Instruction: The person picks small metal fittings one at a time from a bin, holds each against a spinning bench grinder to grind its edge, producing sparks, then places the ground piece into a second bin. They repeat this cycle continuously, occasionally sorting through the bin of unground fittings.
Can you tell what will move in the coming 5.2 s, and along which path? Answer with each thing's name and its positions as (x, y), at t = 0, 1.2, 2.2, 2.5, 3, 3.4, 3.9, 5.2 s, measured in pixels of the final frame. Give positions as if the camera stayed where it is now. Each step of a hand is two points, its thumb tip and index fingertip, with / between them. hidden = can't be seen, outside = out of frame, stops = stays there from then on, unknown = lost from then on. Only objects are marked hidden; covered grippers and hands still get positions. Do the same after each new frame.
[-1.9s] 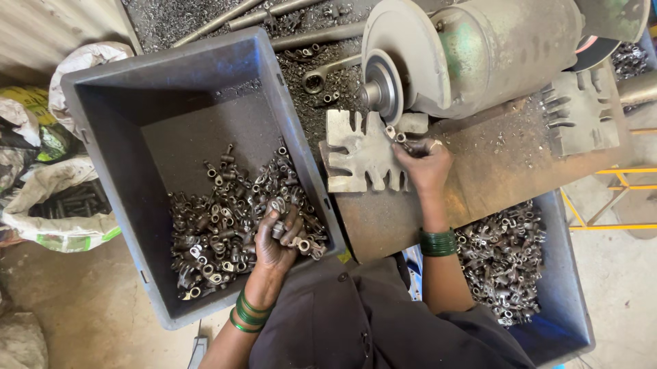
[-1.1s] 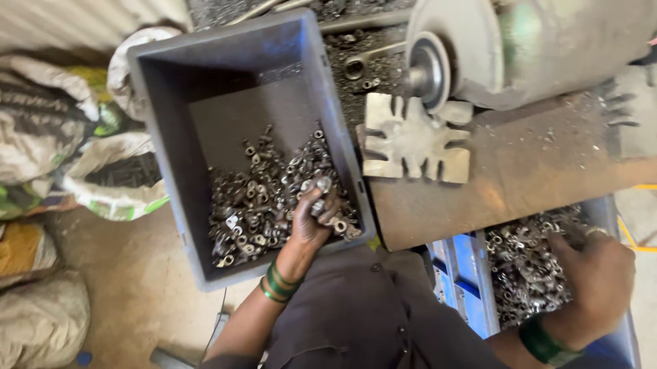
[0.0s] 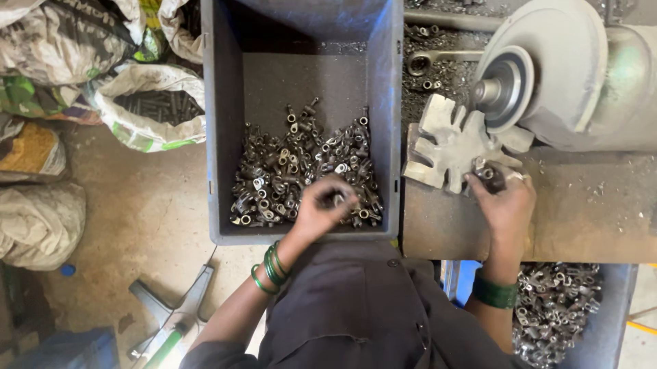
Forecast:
handful of metal fittings: hidden hidden hidden hidden hidden hidden (348, 112) (348, 126)
left hand: (353, 196)/(351, 190) (331, 138)/(329, 105) (320, 147)/(318, 116) (314, 173)/(310, 160) (324, 222)/(322, 195) (316, 154)/(310, 135) (356, 130)/(354, 97) (365, 138)/(369, 122)
right hand: (469, 177)/(488, 168) (490, 180)/(502, 173) (489, 181)/(501, 172) (485, 181)/(497, 173) (482, 177)/(496, 171) (479, 178)/(492, 174) (473, 182)/(486, 180) (471, 180)/(484, 179)

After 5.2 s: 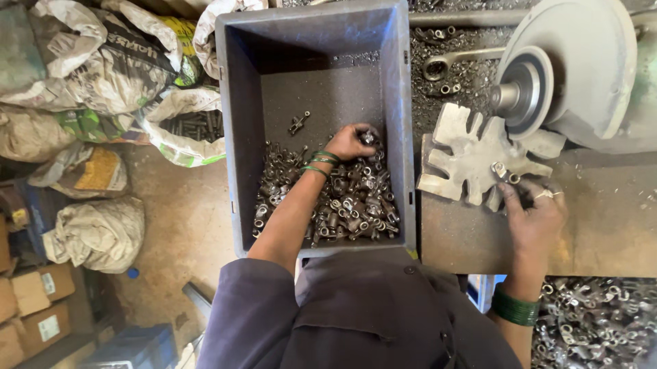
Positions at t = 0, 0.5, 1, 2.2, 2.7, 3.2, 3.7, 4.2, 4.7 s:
small metal fitting: (509, 176) (506, 173) (513, 164) (506, 167) (495, 176) (494, 175) (495, 169) (497, 150) (500, 148)
handful of metal fittings: (368, 137) (309, 124) (221, 193) hidden hidden hidden hidden hidden hidden
handful of metal fittings: hidden hidden hidden hidden hidden hidden (341, 142) (322, 142) (351, 215)
left hand: (385, 148)/(389, 132) (309, 101)/(314, 94) (200, 181)/(208, 178) (312, 224)/(287, 196) (323, 114)/(311, 100) (370, 165)/(353, 126) (354, 153)/(349, 124) (315, 136)/(324, 119) (354, 212)/(359, 197)
right hand: (502, 186)/(518, 184) (504, 189)/(518, 185) (512, 187)/(522, 175) (502, 181)/(517, 174) (489, 186)/(506, 182) (488, 186)/(504, 180) (488, 182)/(505, 178) (493, 161)/(506, 158) (499, 157)/(509, 155)

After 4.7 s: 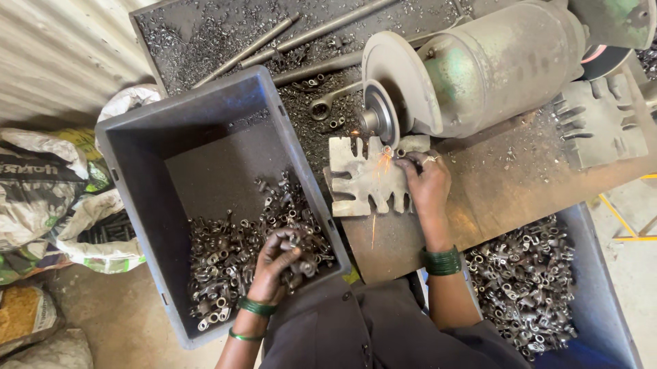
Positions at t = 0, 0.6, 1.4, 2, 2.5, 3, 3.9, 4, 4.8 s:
small metal fitting: (397, 154) (394, 155) (395, 158) (400, 155) (478, 209) hidden hidden hidden hidden
handful of metal fittings: (296, 256) (311, 260) (304, 266) (309, 265) (307, 263) (326, 261) (321, 259) (321, 260) (323, 270)
small metal fitting: hidden hidden hidden hidden hidden (326, 244) (405, 172) (402, 168) (400, 151)
left hand: (297, 252)/(297, 236) (318, 266)/(314, 246) (284, 265)/(301, 251) (294, 262)/(306, 243) (290, 251)/(300, 233) (311, 245)/(321, 229) (325, 261)/(321, 244) (325, 262)/(322, 246) (327, 271)/(324, 260)
right hand: (399, 161)/(406, 157) (400, 161)/(407, 155) (394, 169)/(406, 167) (398, 163)/(409, 165) (472, 218)/(483, 211) (336, 259)/(328, 234) (403, 182)/(415, 175) (403, 177)/(412, 167) (401, 159)/(412, 155)

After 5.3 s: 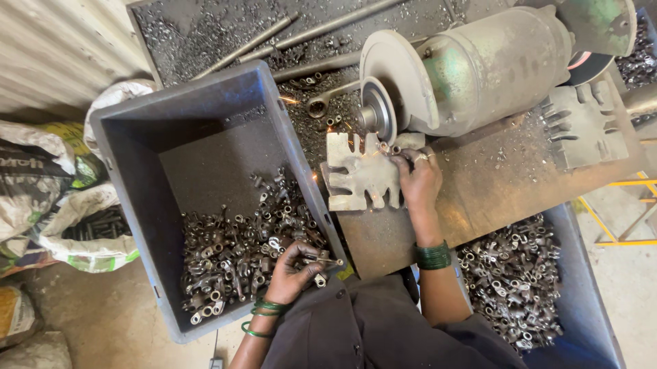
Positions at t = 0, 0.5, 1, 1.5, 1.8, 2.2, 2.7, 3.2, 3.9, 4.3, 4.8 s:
handful of metal fittings: (317, 265) (313, 260) (312, 261) (313, 261) (303, 262) (293, 265) (313, 260) (314, 255) (295, 251) stops
small metal fitting: (393, 150) (391, 153) (388, 152) (395, 157) (420, 178) hidden hidden hidden hidden hidden hidden
small metal fitting: hidden hidden hidden hidden hidden hidden (328, 252) (351, 222) (398, 157) (395, 152) (396, 151)
left hand: (321, 267)/(315, 256) (317, 260)/(312, 251) (317, 260)/(312, 252) (318, 262)/(313, 253) (302, 268)/(297, 256) (292, 273)/(286, 262) (322, 267)/(315, 256) (319, 252)/(312, 234) (296, 257)/(293, 245) (286, 259)/(297, 258) (281, 258)/(298, 251)
right hand: (395, 157)/(405, 152) (389, 161)/(399, 158) (388, 160)/(398, 156) (395, 165)/(404, 163) (422, 193)/(431, 195) (619, 315)/(611, 319) (336, 256)/(337, 222) (357, 229)/(357, 218) (397, 166)/(407, 163) (398, 159)/(405, 155) (396, 157)/(403, 154)

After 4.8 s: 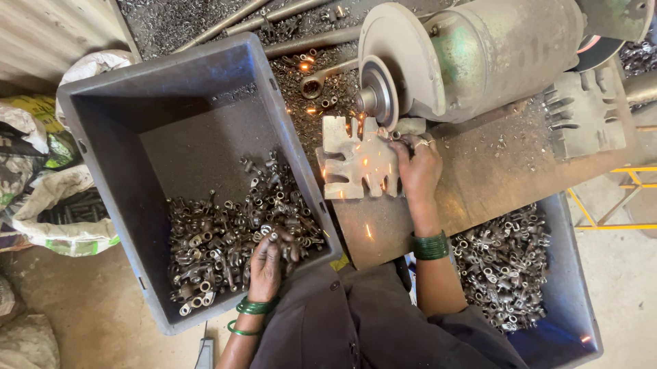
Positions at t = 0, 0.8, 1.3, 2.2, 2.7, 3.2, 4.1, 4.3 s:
handful of metal fittings: (285, 239) (282, 222) (292, 228) (290, 235) (292, 232) (260, 244) (279, 258) (281, 254)
small metal fitting: (393, 135) (397, 144) (391, 134) (388, 139) (403, 135) (456, 184) hidden hidden
left hand: (274, 244)/(291, 237) (288, 237)/(286, 217) (291, 242)/(285, 219) (293, 246)/(289, 225) (297, 241)/(293, 220) (268, 251)/(262, 238) (283, 264)/(282, 249) (285, 261)/(284, 247)
right hand: (393, 142)/(400, 139) (401, 156)/(406, 154) (392, 141)/(403, 138) (388, 150)/(401, 150) (399, 145)/(410, 145) (442, 198)/(450, 182) (256, 201)/(265, 158) (257, 200)/(267, 166)

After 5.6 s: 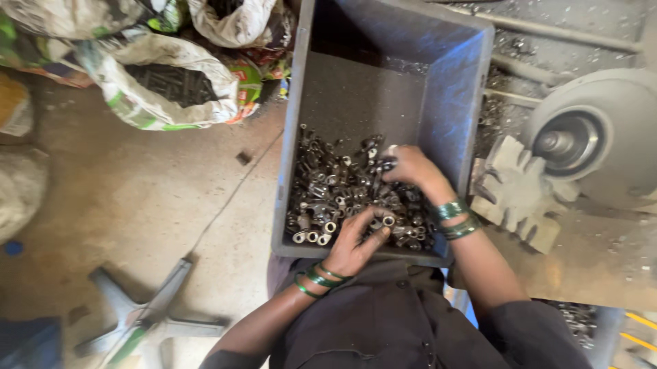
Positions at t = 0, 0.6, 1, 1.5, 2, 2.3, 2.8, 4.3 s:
handful of metal fittings: (387, 164) (367, 218) (369, 223) (347, 212) (336, 209) (342, 207) (334, 202) (354, 216)
small metal fitting: hidden hidden hidden hidden hidden (358, 132) (386, 148) (500, 183)
left hand: (384, 231)/(387, 219) (350, 190)/(376, 191) (352, 196)/(372, 193) (331, 185)/(351, 181) (321, 181)/(342, 177) (324, 181)/(343, 175) (314, 177)/(333, 172) (346, 198)/(354, 178)
right hand: (377, 178)/(374, 152) (362, 247)/(359, 224) (369, 145)/(353, 140) (357, 155)/(353, 135) (344, 131)/(355, 129) (339, 140)/(352, 125) (371, 152)/(385, 139) (492, 192)/(500, 195)

